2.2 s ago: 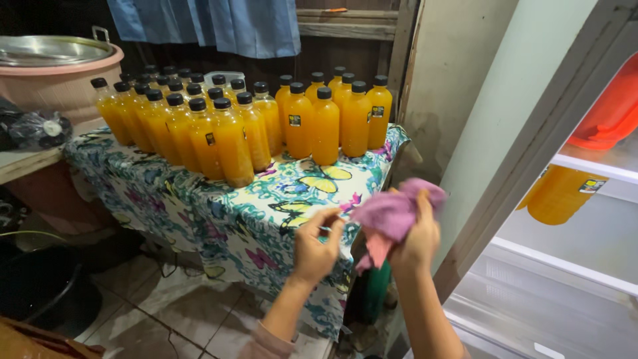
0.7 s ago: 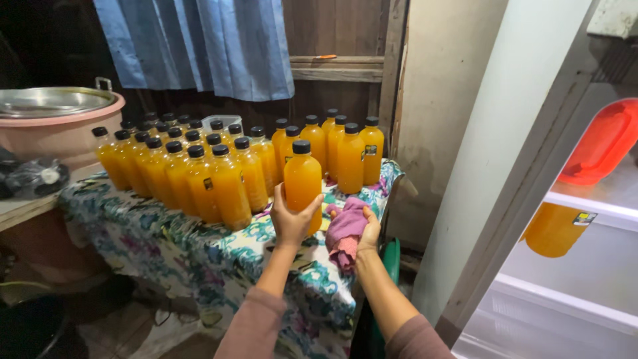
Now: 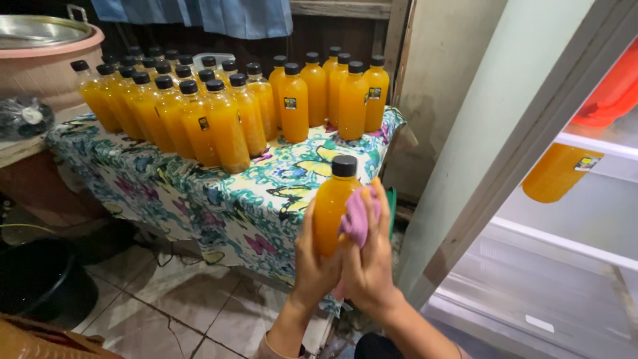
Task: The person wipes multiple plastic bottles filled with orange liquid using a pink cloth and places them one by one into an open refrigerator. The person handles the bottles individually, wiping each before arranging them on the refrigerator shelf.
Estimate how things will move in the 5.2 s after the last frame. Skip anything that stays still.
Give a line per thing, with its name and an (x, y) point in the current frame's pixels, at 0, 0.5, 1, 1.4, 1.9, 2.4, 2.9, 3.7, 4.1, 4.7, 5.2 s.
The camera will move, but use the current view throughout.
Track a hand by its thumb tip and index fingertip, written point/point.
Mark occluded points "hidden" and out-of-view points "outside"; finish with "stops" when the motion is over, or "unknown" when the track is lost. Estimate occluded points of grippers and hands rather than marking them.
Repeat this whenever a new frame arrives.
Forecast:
pink cloth: (356, 217) (375, 215) (387, 209) (345, 236) (349, 268) (403, 229) (612, 313) outside (607, 215) (600, 218) (587, 204)
orange juice bottle with black cap: (336, 209) (354, 274) (359, 262) (325, 209) (318, 200) (378, 222) (581, 276) outside (595, 197) (596, 195) (581, 190)
left hand: (347, 237)/(322, 197) (348, 267)/(366, 243) (378, 297)/(345, 225) (326, 232)/(317, 205) (333, 210)/(298, 186) (377, 242)/(365, 211) (539, 267)/(553, 237) (582, 233)/(569, 203) (579, 229)/(558, 195) (579, 233)/(564, 197) (579, 233)/(562, 203)
right hand: (342, 229)/(359, 187) (355, 227)/(338, 188) (375, 190)/(345, 172) (339, 257)/(345, 216) (363, 239)/(348, 232) (390, 245)/(415, 205) (541, 294)/(603, 261) (635, 205)/outside (591, 181)/outside (583, 198)/(621, 183) (571, 199)/(615, 184)

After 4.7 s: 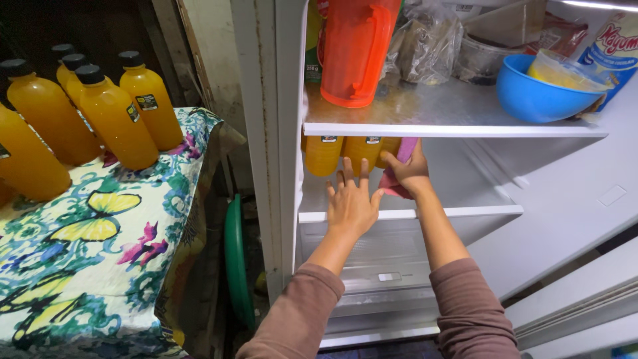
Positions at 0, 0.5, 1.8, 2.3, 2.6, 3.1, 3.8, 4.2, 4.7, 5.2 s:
pink cloth: (399, 168) (390, 156) (126, 211) (151, 205) (143, 201) (151, 202) (61, 281) (75, 355) (137, 295) (143, 341)
orange juice bottle with black cap: (117, 121) (117, 121) (117, 121) (117, 121) (123, 107) (81, 133) (14, 285) outside outside (29, 326)
left hand: (382, 192)/(365, 160) (382, 191)/(366, 166) (36, 236)/(18, 225) (129, 140)/(90, 130) (160, 128)/(106, 110) (119, 147)/(75, 131) (91, 294)/(24, 257) outside/(141, 284) outside/(107, 307) (85, 320)/(66, 290)
right hand: (383, 153)/(405, 132) (378, 155)/(403, 133) (136, 169)/(113, 174) (160, 165)/(139, 170) (154, 163)/(129, 169) (163, 166)/(141, 174) (55, 317)/(93, 226) outside (74, 233)/(72, 247) (140, 306)/(141, 262)

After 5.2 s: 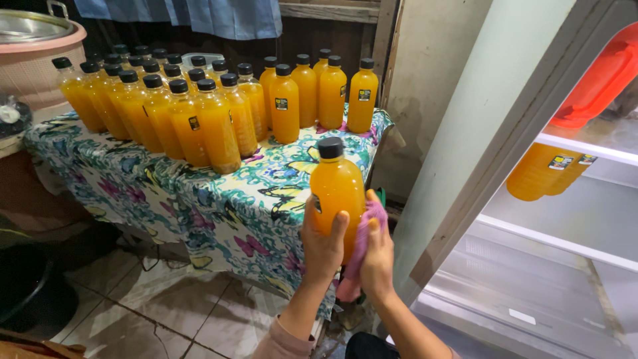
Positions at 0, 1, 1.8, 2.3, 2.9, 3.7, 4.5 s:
pink cloth: (363, 244) (422, 258) (437, 319) (545, 310) (582, 235) (582, 220) (565, 222)
orange juice bottle with black cap: (337, 197) (391, 255) (438, 253) (604, 248) (627, 207) (584, 191) (579, 190)
left hand: (345, 213)/(331, 193) (367, 242)/(384, 226) (432, 265)/(435, 235) (575, 246)/(560, 210) (558, 225)/(548, 209) (562, 227)/(552, 202) (536, 204)/(528, 176)
right hand: (374, 218)/(370, 195) (396, 211)/(393, 186) (443, 300)/(461, 258) (562, 264)/(636, 243) (596, 201)/outside (568, 200)/(627, 182) (559, 198)/(608, 186)

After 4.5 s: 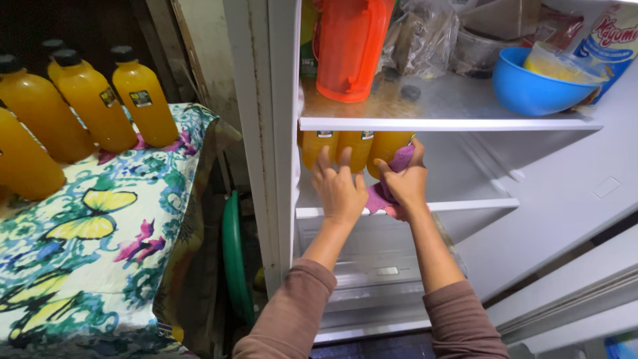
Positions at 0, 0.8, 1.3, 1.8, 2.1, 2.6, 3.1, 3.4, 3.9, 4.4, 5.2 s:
pink cloth: (389, 182) (385, 182) (388, 179) (387, 195) (309, 265) (70, 220) (116, 179) (125, 171) (128, 183) (14, 215) (58, 357)
orange juice bottle with black cap: (24, 160) (24, 160) (24, 160) (24, 160) (24, 160) (24, 160) (24, 160) (20, 118) (35, 179) (26, 260) outside
left hand: (360, 173)/(345, 148) (329, 152)/(300, 127) (363, 180)/(365, 155) (354, 279)/(358, 261) (212, 263)/(201, 247) (31, 185)/(63, 184) (58, 152)/outside (79, 135)/(25, 143) (84, 195)/(46, 182) (110, 266)/(69, 223) outside/(162, 298)
right hand: (378, 160)/(411, 137) (374, 162)/(404, 136) (375, 161)/(407, 138) (394, 183)/(413, 163) (325, 239)/(345, 224) (78, 187)/(54, 182) (145, 157)/(111, 153) (154, 157)/(122, 146) (110, 183)/(115, 158) outside/(9, 160) outside/(2, 320)

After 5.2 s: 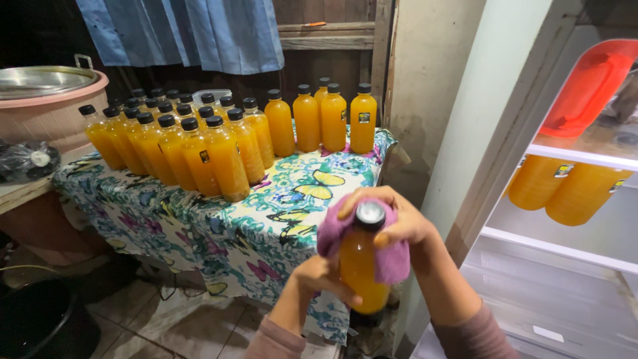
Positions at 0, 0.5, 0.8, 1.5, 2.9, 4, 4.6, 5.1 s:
pink cloth: (371, 239) (371, 187) (362, 245) (447, 265) outside (634, 233) (588, 217) (585, 218)
orange juice bottle with black cap: (365, 261) (365, 226) (342, 196) (416, 255) outside (621, 207) hidden hidden
left hand: (359, 305)/(378, 250) (369, 238)/(360, 210) (351, 218)/(337, 208) (406, 291)/(406, 248) (577, 246)/(572, 218) (581, 248)/(572, 219) (583, 247)/(572, 218) (583, 246)/(567, 215)
right hand: (378, 243)/(343, 212) (388, 164)/(375, 166) (366, 238)/(368, 218) (450, 285)/(448, 238) outside (611, 212)/(625, 200) (606, 184)/(595, 191) (601, 182)/(591, 185)

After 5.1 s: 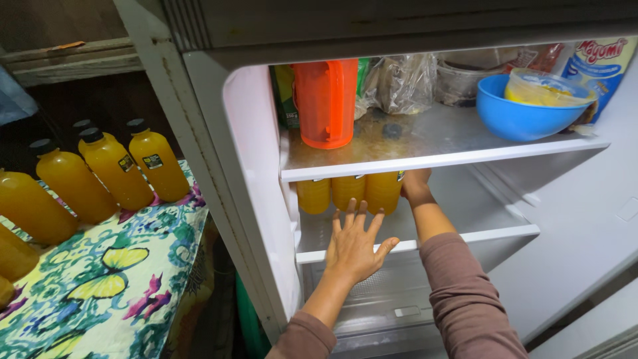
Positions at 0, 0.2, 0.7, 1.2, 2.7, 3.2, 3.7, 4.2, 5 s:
pink cloth: (406, 193) (406, 193) (422, 291) (199, 321) (150, 245) (146, 236) (81, 241) (104, 314) (108, 281)
orange juice bottle with black cap: (32, 207) (32, 207) (32, 207) (32, 207) (54, 174) (41, 258) (47, 294) (79, 269) (83, 282)
left hand: (396, 239)/(380, 208) (397, 239)/(378, 207) (373, 298)/(372, 274) (106, 349)/(97, 341) (46, 158)/(10, 146) (4, 222)/outside (3, 277)/outside outside/(17, 257) (61, 315)/(25, 288)
right hand: (410, 156)/(406, 159) (414, 153)/(412, 153) (447, 268)/(427, 248) (210, 282)/(198, 276) (150, 210)/(141, 214) (156, 204)/(139, 205) (106, 212)/(88, 200) (101, 264)/(98, 260) (94, 235)/(75, 236)

